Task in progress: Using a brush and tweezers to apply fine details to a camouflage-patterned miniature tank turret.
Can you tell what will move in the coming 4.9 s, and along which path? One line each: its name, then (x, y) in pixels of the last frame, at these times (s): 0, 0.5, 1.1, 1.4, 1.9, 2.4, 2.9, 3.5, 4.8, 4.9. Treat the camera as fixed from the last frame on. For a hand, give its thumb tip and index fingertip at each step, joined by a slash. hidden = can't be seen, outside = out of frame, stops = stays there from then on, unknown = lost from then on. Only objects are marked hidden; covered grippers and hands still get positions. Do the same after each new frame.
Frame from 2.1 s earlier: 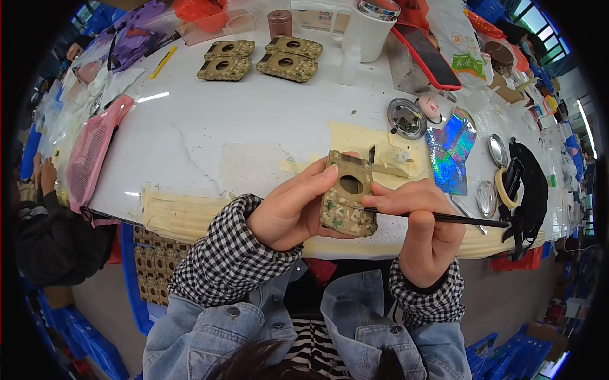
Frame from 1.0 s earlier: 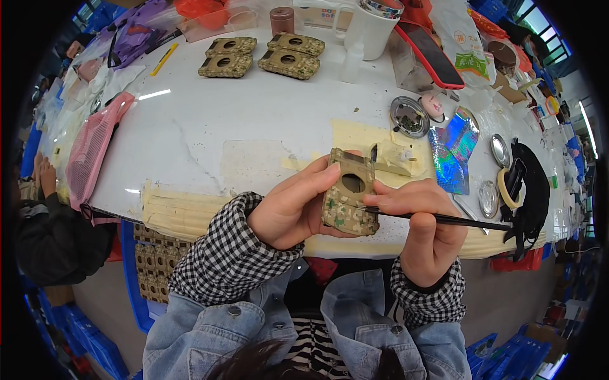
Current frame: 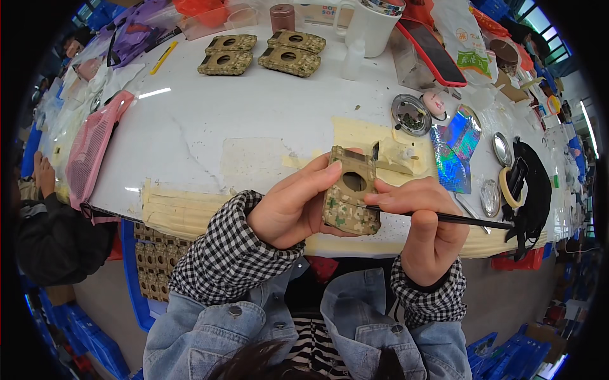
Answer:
camouflage miniature tank hull: hidden hidden (348, 181) (349, 181) (349, 180) (349, 180) (343, 77) (320, 100) (336, 115) (336, 114)
black tweezers: (440, 217) (439, 216) (440, 204) (438, 199) (436, 198) (492, 190) (482, 190) (473, 181) (454, 172) (449, 174)
right hand: (411, 212)/(387, 200) (413, 211)/(389, 199) (421, 198)/(390, 183) (411, 190)/(386, 181) (408, 190)/(384, 181) (514, 199)/(482, 157) (485, 156)/(479, 162) (470, 157)/(466, 160) (436, 156)/(441, 151) (430, 159)/(436, 149)

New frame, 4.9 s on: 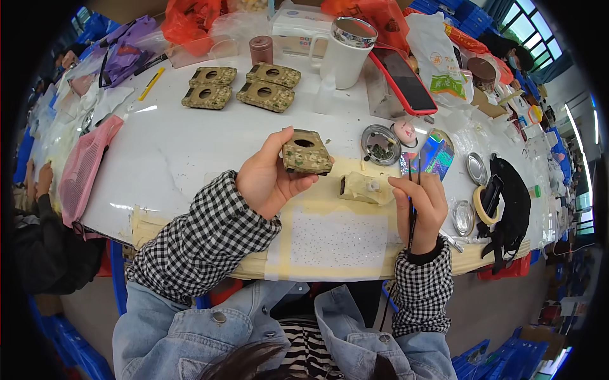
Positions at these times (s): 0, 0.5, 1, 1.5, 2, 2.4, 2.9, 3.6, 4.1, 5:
camouflage miniature tank hull: (305, 152) (309, 161) (325, 180) (328, 187) (328, 187) (329, 186) (323, 183) (314, 177) (307, 176) (308, 179)
black tweezers: (413, 203) (398, 210) (445, 223) (408, 202) (406, 200) (406, 199) (425, 211) (424, 250) (421, 250) (417, 248)
tiny wooden applicator stick: (375, 189) (374, 191) (409, 192) (365, 193) (365, 192) (365, 190) (399, 181) (370, 187) stops
left hand: (287, 127)/(316, 141) (293, 135)/(322, 146) (310, 148)/(342, 163) (314, 154)/(344, 167) (314, 153)/(344, 168) (312, 153)/(345, 170) (309, 150)/(340, 163) (301, 145)/(337, 156) (301, 144)/(334, 156) unknown
right hand: (395, 190)/(400, 181) (379, 194)/(385, 184) (410, 207)/(420, 194) (375, 188)/(380, 183) (373, 186)/(377, 182) (375, 183)/(377, 181) (403, 184)/(411, 180) (402, 251)/(403, 236) (402, 241)/(404, 243) (396, 237)/(400, 240)

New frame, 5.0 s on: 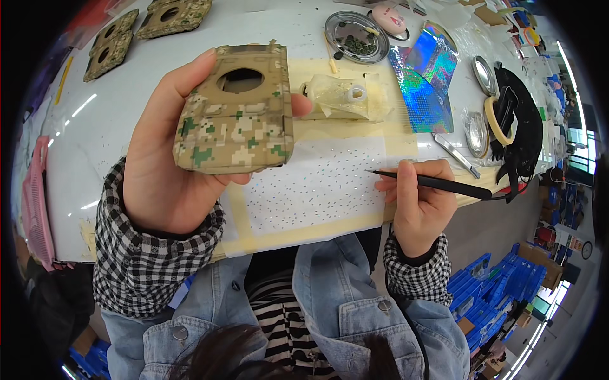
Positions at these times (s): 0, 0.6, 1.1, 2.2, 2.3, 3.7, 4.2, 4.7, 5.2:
camouflage miniature tank hull: (238, 106) (239, 108) (240, 107) (226, 93) (230, 93) (213, 93) (215, 94) (243, 102) (258, 109)
black tweezers: (431, 182) (431, 181) (435, 184) (433, 79) (431, 78) (430, 58) (430, 56) (477, 80) (474, 137)
right hand: (400, 167)/(405, 171) (404, 166)/(407, 171) (412, 170)/(411, 172) (354, 85)/(366, 81) (353, 85)/(365, 81) (411, 40)/(391, 53) (408, 38)/(388, 53) (450, 62)/(429, 57) (350, 133)/(363, 105)

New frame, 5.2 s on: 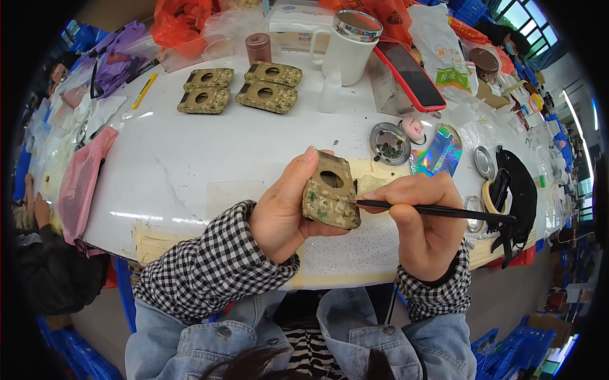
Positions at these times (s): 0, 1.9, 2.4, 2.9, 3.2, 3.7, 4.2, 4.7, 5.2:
camouflage miniature tank hull: (331, 190) (328, 190) (327, 190) (319, 180) stops
black tweezers: (435, 210) hidden (428, 197) (452, 192) (452, 211) (438, 206) (438, 199) (421, 209) (411, 204)
left hand: (307, 144)/(340, 160) (302, 145)/(341, 164) (301, 146)/(343, 168) (293, 143)/(336, 171) (292, 142)/(336, 173) (292, 142)/(334, 173) stops

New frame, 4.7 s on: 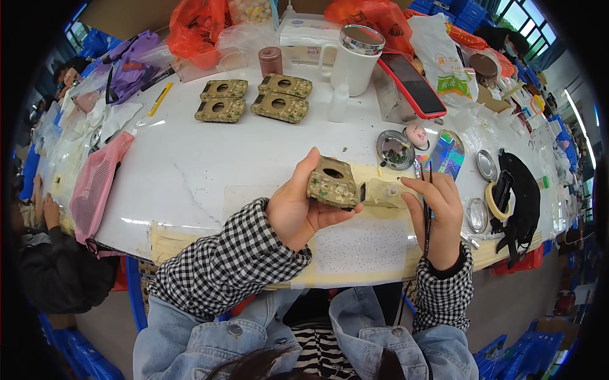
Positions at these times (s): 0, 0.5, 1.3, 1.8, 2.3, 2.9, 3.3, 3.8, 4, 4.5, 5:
camouflage miniature tank hull: (333, 182) (335, 184) (327, 186) (332, 199) (334, 201) (334, 201) (324, 194) (315, 187) (312, 186) (317, 191) (318, 194)
black tweezers: (427, 209) (419, 205) (427, 205) (434, 213) (415, 214) (458, 205) (424, 205) (426, 261) (404, 261) (400, 247) (399, 246)
tiny wooden applicator stick: (394, 195) (393, 193) (398, 188) (388, 206) (367, 204) (420, 192) (398, 186) (396, 194) stops
left hand: (310, 147)/(346, 172) (311, 148)/(347, 173) (311, 150)/(354, 178) (325, 158)/(365, 195) (326, 159)/(367, 196) (325, 160)/(365, 195) (316, 155)/(359, 186) (304, 145)/(353, 172) (301, 144)/(352, 169) (303, 143)/(355, 160) (297, 155)/(336, 147)
right hand: (410, 195)/(415, 182) (401, 195)/(407, 183) (410, 191)/(416, 184) (394, 209)/(402, 197) (375, 205)/(381, 196) (427, 188)/(428, 186) (403, 188)/(412, 181) (408, 257)/(416, 233) (384, 264)/(387, 246) (373, 250)/(375, 243) (372, 250)/(373, 243)

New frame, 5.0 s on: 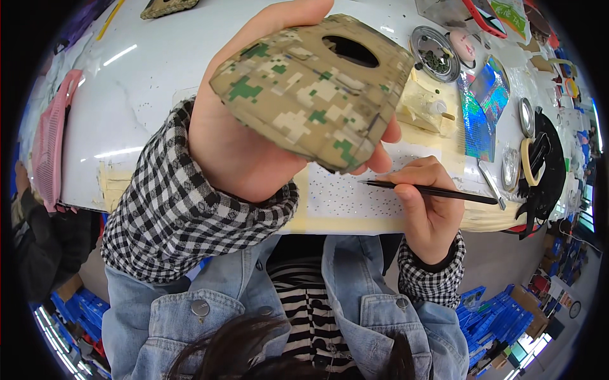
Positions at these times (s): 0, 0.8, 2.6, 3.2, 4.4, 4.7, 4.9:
camouflage miniature tank hull: (314, 90) (316, 90) (341, 104) stops
black tweezers: (431, 191) (442, 188) (545, 160) (540, 151) stops
left hand: (269, 11)/(357, 5) (290, 13)/(381, 45) (329, 27)/(393, 102) (330, 26)/(393, 99) (333, 24)/(396, 99) unknown
right hand: (391, 188)/(393, 178) (416, 180)/(414, 176) (509, 143)/(478, 117) (513, 137)/(478, 125) (505, 139)/(474, 119) (510, 139)/(477, 123) (531, 141)/(476, 122)

